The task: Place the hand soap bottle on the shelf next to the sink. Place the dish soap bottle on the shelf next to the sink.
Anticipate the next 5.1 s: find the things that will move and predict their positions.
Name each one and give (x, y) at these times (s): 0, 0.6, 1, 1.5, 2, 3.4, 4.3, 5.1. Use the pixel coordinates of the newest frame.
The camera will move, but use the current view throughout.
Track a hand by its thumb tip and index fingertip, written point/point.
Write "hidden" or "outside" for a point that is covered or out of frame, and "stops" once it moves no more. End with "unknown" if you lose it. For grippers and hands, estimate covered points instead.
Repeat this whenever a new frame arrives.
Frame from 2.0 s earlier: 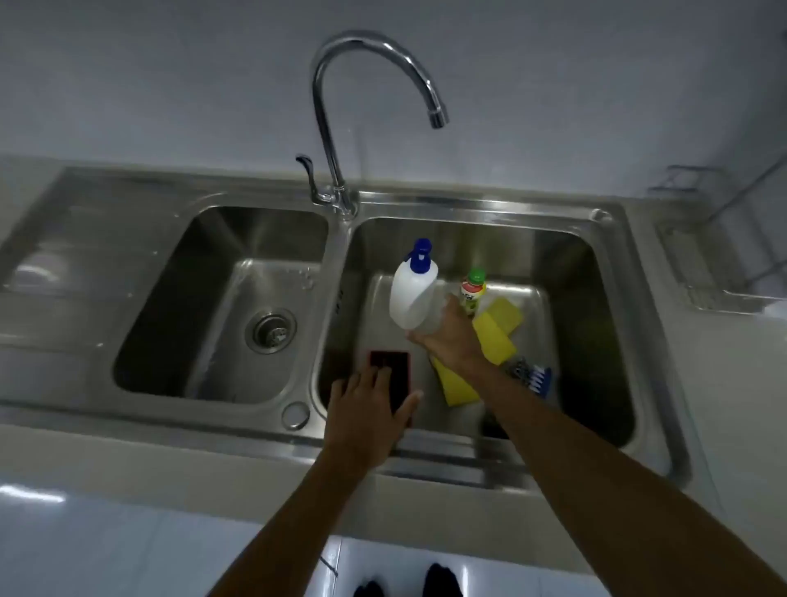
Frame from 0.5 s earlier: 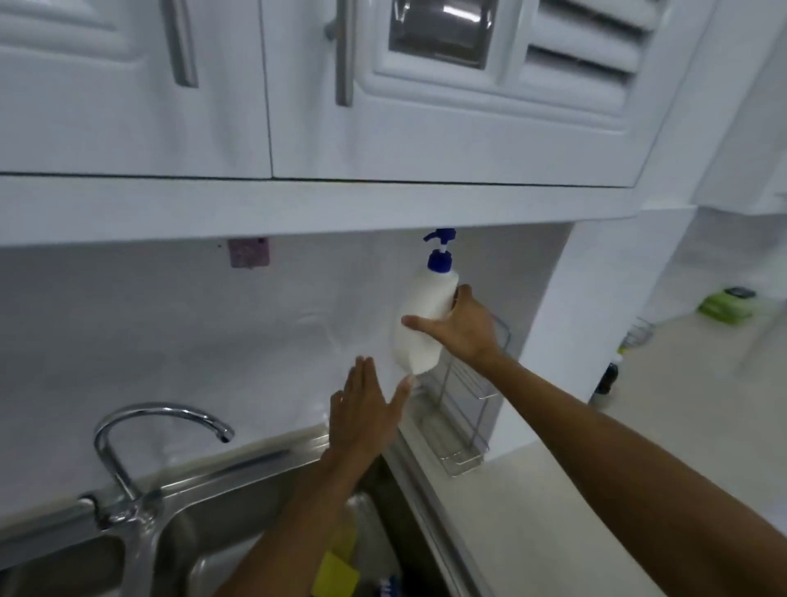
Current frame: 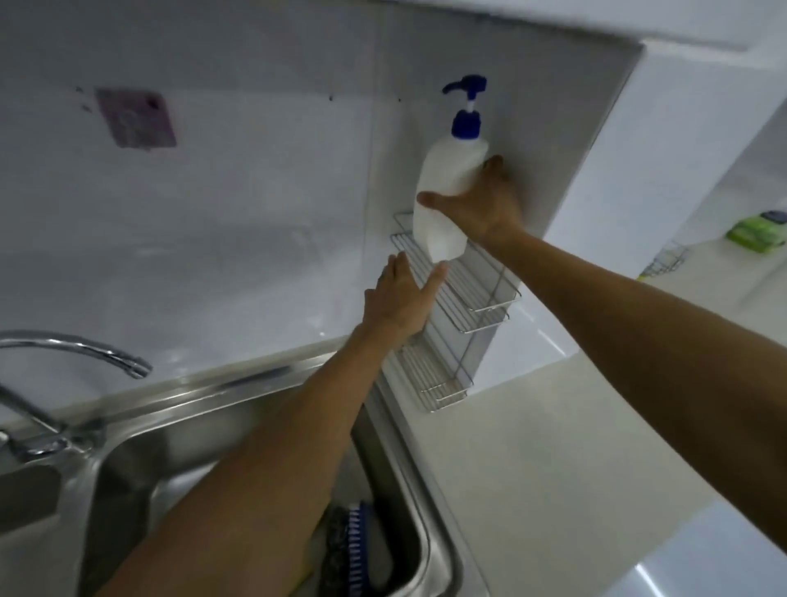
white pump bottle with blue top: (448, 187) (437, 188) (430, 182) stops
dish soap bottle with green cap: (260, 474) (260, 474) (260, 474) (260, 474) (260, 474) (281, 443) (460, 224) (428, 221)
left hand: (445, 263)/(401, 251) (439, 250)/(408, 233) (439, 251)/(404, 233) (424, 259)/(387, 235) (241, 430)/(207, 405) (225, 576)/(196, 536) (454, 260)/(413, 251) (433, 255)/(412, 243)
right hand: (417, 195)/(478, 164) (407, 195)/(458, 175) (398, 188)/(457, 175) (410, 210)/(459, 197) (271, 387)/(287, 359) (262, 462)/(285, 439) (448, 219)/(473, 212) (413, 240)/(437, 222)

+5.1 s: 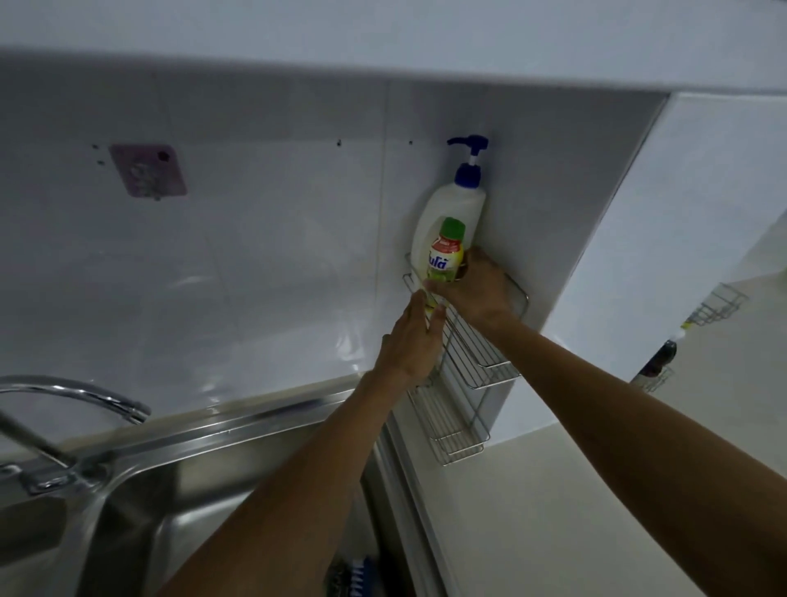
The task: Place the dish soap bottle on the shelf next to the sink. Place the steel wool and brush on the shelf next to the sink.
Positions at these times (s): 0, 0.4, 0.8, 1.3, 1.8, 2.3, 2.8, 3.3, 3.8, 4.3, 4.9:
steel wool scourer: (337, 579) (337, 579) (337, 579) (337, 579) (337, 579) (337, 579) outside (315, 580) (420, 349) (470, 315) (486, 338)
blue and white scrub brush: (360, 577) (360, 577) (360, 577) (360, 577) (360, 577) (360, 577) outside (339, 578) (458, 351) (501, 305) (489, 308)
left hand: (443, 302)/(423, 286) (438, 311)/(411, 294) (337, 377)/(307, 346) outside/(162, 573) outside outside outside outside/(312, 575) (418, 367)/(405, 327) (492, 311)/(463, 301) (497, 342)/(494, 333)
right hand: (423, 285)/(450, 265) (424, 286)/(452, 273) (384, 315)/(407, 304) (233, 575)/(253, 550) (303, 582)/(328, 545) outside/(369, 567) outside (324, 587)/(321, 588) (442, 362)/(444, 361) (514, 303)/(507, 306) (512, 311)/(517, 302)

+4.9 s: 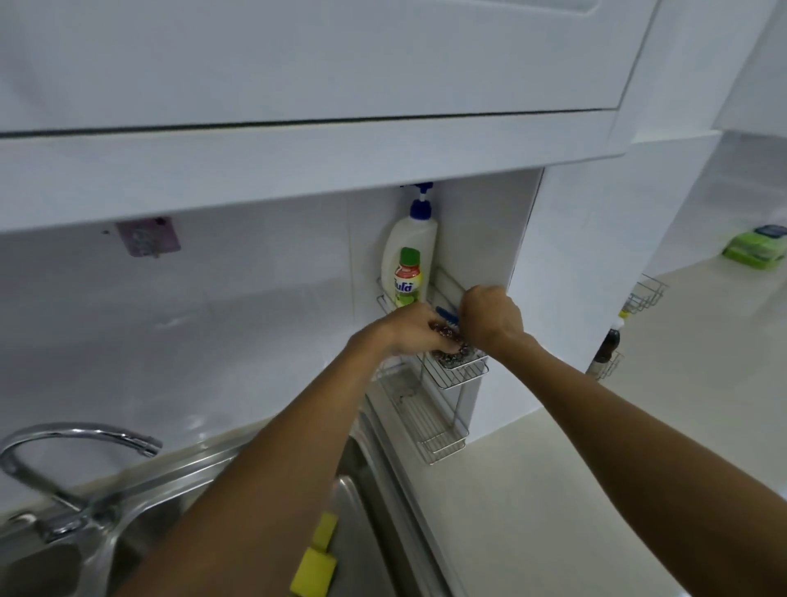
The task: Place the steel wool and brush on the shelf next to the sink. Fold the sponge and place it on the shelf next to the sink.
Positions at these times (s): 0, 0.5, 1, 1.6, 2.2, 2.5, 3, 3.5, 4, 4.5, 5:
blue and white scrub brush: (451, 319) (448, 323) (444, 317) (462, 337) stops
yellow sponge: (312, 574) (312, 574) (312, 574) (312, 574) (312, 574) (312, 574) (301, 576) outside (286, 593) (276, 594) outside
yellow sponge: (323, 531) (323, 531) (323, 531) (323, 531) (323, 531) (323, 531) (323, 531) (323, 531) (323, 531) (322, 532) (295, 529)
left hand: (456, 347)/(454, 340) (458, 355)/(442, 335) (453, 364)/(441, 337) (395, 366)/(370, 325) outside outside outside outside outside/(270, 589) (276, 589)/(267, 592) (253, 585)/(250, 596)
right hand: (468, 320)/(472, 311) (470, 326)/(466, 318) (458, 320)/(464, 317) (397, 333)/(398, 321) outside/(266, 580) outside (297, 591)/(325, 541) (296, 596)/(294, 582) (292, 589)/(294, 571) (311, 530)/(355, 524) (301, 536)/(303, 535)

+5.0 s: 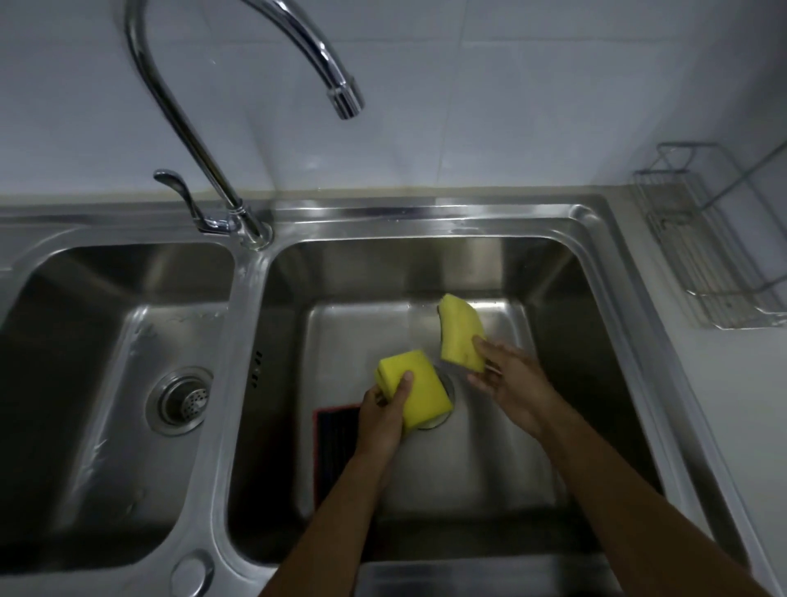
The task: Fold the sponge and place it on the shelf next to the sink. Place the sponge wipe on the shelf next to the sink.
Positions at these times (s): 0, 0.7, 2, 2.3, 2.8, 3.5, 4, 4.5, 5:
yellow sponge: (386, 386) (399, 381) (739, 215) (729, 206) (683, 216) (681, 205) stops
yellow sponge: (417, 388) (411, 386) (749, 196) (741, 188) (695, 200) (697, 189) stops
yellow sponge: (460, 332) (432, 372) (763, 153) (764, 144) (717, 155) (723, 156) stops
red and black scrub pad: (336, 449) (336, 449) (336, 449) (336, 449) (336, 449) (336, 449) (336, 449) (343, 446) (350, 442)
left hand: (412, 370)/(397, 378) (400, 369)/(403, 371) (758, 139)/(728, 182) (756, 125)/(704, 176) (721, 150)/(670, 164) (659, 162)/(615, 169) (337, 439)/(314, 419) (334, 491)/(306, 491) (334, 491)/(317, 495)
right hand: (471, 343)/(468, 343) (452, 372)/(447, 367) outside outside (740, 166)/(746, 148) (785, 158)/outside (430, 404)/(447, 395) (348, 459)/(354, 459) (346, 458)/(364, 452)

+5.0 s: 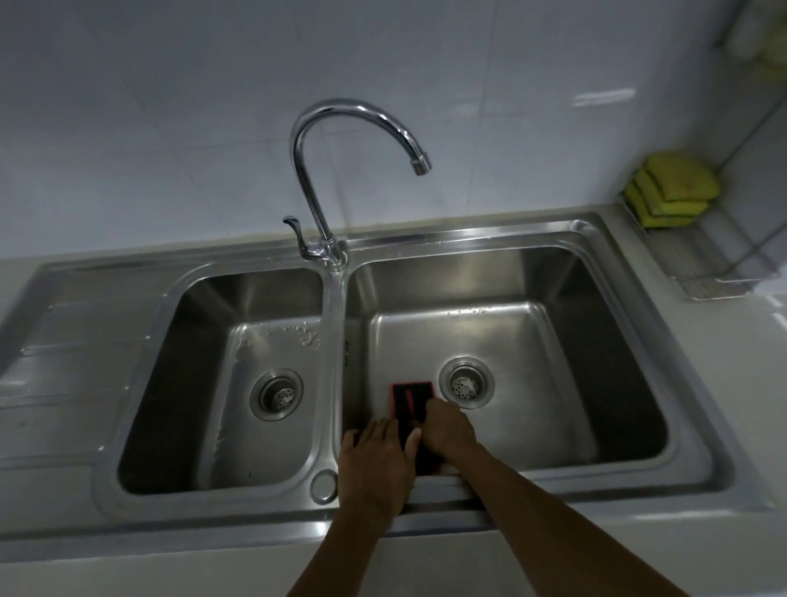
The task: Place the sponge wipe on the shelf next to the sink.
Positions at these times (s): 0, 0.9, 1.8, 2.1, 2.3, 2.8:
red and black scrub pad: (414, 416) (750, 244) (718, 252) (704, 258) (704, 258) (718, 248)
left hand: (415, 432)/(398, 445) (701, 339)/(630, 304) (691, 330)/(641, 287) (697, 326)/(642, 287) (697, 328)/(643, 287) (686, 302)/(628, 278)
right hand: (416, 421)/(428, 419) (754, 233)/(783, 230) (714, 233)/(741, 225) (707, 247)/(729, 238) (704, 246)/(732, 246) (725, 240)/(744, 208)

